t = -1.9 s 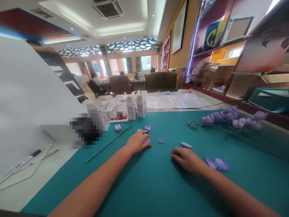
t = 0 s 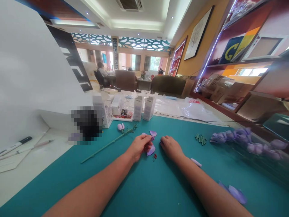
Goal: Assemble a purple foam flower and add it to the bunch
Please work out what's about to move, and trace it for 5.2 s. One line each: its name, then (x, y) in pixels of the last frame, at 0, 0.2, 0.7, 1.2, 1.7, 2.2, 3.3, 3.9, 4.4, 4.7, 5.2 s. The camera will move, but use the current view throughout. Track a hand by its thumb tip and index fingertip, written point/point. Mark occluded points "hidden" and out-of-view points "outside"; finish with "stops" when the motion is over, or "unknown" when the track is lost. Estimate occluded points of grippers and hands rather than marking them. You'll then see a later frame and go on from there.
purple round flower base: (150, 139) (151, 139) (152, 138) (154, 139) (157, 142) (157, 143) (157, 141) (156, 141) (150, 135) (151, 135) (153, 139)
lilac tapered flower core: (196, 162) (196, 162) (196, 162) (196, 162) (196, 162) (196, 162) (196, 162) (196, 162) (196, 162) (196, 162) (180, 152)
left hand: (153, 136)/(152, 140) (153, 136)/(151, 141) (153, 138)/(152, 141) (156, 140)/(154, 142) (158, 143)/(160, 145) (157, 143)/(161, 143) (162, 141)/(160, 142) (161, 141)/(157, 144) (153, 135)/(151, 137) (155, 136)/(153, 137) (156, 137)/(155, 138)
right hand: (162, 143)/(162, 144) (165, 147)/(163, 149) (169, 150)/(165, 153) (161, 141)/(161, 143) (159, 144)/(158, 146) (159, 144)/(159, 147) (158, 143)/(156, 141) (158, 146)/(154, 140) (167, 139)/(161, 138) (185, 148)/(182, 149) (189, 154)/(186, 153)

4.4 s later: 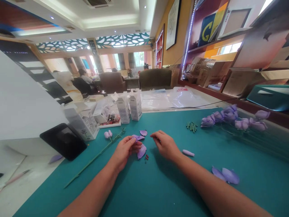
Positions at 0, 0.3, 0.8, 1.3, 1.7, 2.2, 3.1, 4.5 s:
purple round flower base: (135, 139) (136, 139) (139, 143) (142, 146) stops
lilac tapered flower core: (188, 153) (188, 153) (170, 148) (150, 143) (147, 144) (147, 144) (146, 146) (144, 141)
left hand: (138, 138)/(137, 141) (140, 139)/(139, 141) (140, 140)/(142, 140) (147, 149)/(147, 142) (145, 149)/(148, 143) (146, 150)/(148, 144) (146, 149)/(149, 143) (149, 147)/(147, 142)
right hand: (155, 138)/(149, 138) (175, 143)/(172, 144) (180, 148)/(177, 148) (149, 144)/(150, 145) (146, 144)/(147, 145) (147, 144)/(147, 146) (148, 146)/(147, 148) (216, 170)/(208, 149)

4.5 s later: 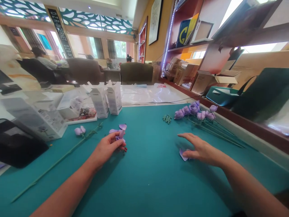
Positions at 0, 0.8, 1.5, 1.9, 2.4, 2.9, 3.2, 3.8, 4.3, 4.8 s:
purple foam petal: hidden hidden (145, 136) (143, 129) (132, 130) (128, 136) stops
purple foam petal: (183, 154) (135, 136) stops
right hand: (181, 152)/(177, 136) (135, 130)/(134, 124) (145, 133)/(143, 131) (146, 126)/(143, 128) (133, 130)/(133, 130) (131, 133)/(129, 133) (132, 135)/(132, 135) stops

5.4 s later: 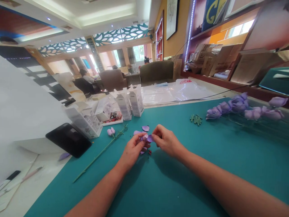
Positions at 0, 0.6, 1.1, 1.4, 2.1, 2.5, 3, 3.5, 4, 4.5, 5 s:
lilac tapered flower core: (145, 137) (141, 135) (142, 135) (142, 136) (143, 138) (144, 140) (145, 143) (145, 143) (146, 143) (148, 147) (146, 142)
purple foam petal: (150, 139) (148, 137) (149, 140) (149, 140) (150, 145) (150, 146) (150, 147) (151, 148) (151, 147) (153, 150) (151, 148)
purple foam petal: (159, 139) (159, 139) (158, 139) (158, 135) (154, 131) (151, 133) (149, 135) (149, 136) (149, 136) (147, 138) (149, 136)
left hand: (148, 138)/(148, 135) (144, 136)/(143, 135) (146, 135)/(146, 135) (146, 138)/(145, 135) (148, 139)/(147, 135) (148, 139)/(148, 134) (147, 140)/(148, 133) (147, 140)/(148, 133) (147, 141)/(149, 134) (149, 144)/(153, 136) (148, 141)/(149, 135)
right hand: (153, 135)/(154, 137) (165, 137)/(160, 134) (159, 140)/(159, 143) (160, 136)/(160, 138) (157, 131)/(155, 131) (156, 132)/(156, 135) (155, 134)/(155, 137) (155, 135)/(155, 139) (155, 136)/(155, 140) (153, 138)/(154, 142) (156, 136)/(155, 140)

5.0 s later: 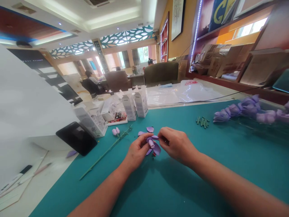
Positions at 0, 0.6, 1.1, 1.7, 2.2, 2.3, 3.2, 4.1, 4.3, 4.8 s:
lilac tapered flower core: (151, 143) (152, 144) (154, 144) (149, 136) (146, 132) (146, 132) (148, 134) (153, 140) (152, 140) (153, 142)
purple foam petal: (157, 149) (157, 150) (157, 152) (148, 142) (142, 138) (142, 138) (142, 137) (145, 143) (144, 143) (145, 146)
purple foam petal: (155, 137) (155, 138) (155, 140) (155, 137) (151, 134) (152, 134) (153, 138) (157, 146) (156, 145) (157, 149)
purple foam petal: hidden hidden hidden hidden (173, 141) (173, 140) hidden (159, 133) (158, 133) (155, 135)
left hand: (154, 142)/(155, 136) (154, 142)/(155, 137) (153, 143)/(156, 137) (151, 140)/(151, 135) (149, 138)/(149, 134) (149, 138)/(149, 134) (150, 139)/(152, 135) (153, 142)/(154, 138) stops
right hand: (161, 138)/(160, 141) (161, 138)/(160, 143) (161, 139)/(159, 141) (163, 132)/(159, 134) (174, 143)/(173, 139) (174, 143)/(175, 141) (177, 141)/(170, 140) (164, 131)/(165, 133) (164, 132)/(163, 134) (163, 134)/(161, 138)

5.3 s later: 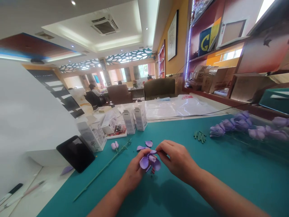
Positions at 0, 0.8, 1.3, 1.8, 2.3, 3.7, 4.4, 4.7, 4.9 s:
lilac tapered flower core: (152, 159) (154, 159) (154, 159) (149, 153) (151, 155) hidden (152, 155) stops
purple foam petal: (144, 163) (146, 163) (147, 162) (141, 157) (143, 159) hidden (148, 158) stops
purple foam petal: (157, 165) (158, 166) (158, 165) (153, 160) stops
right hand: (159, 150)/(159, 156) (158, 152)/(159, 159) (158, 153)/(158, 159) (151, 174)/(148, 146) (153, 166)/(147, 147) (153, 162)/(146, 158) (154, 168)/(148, 150) (154, 163)/(148, 151) (154, 163)/(148, 152)

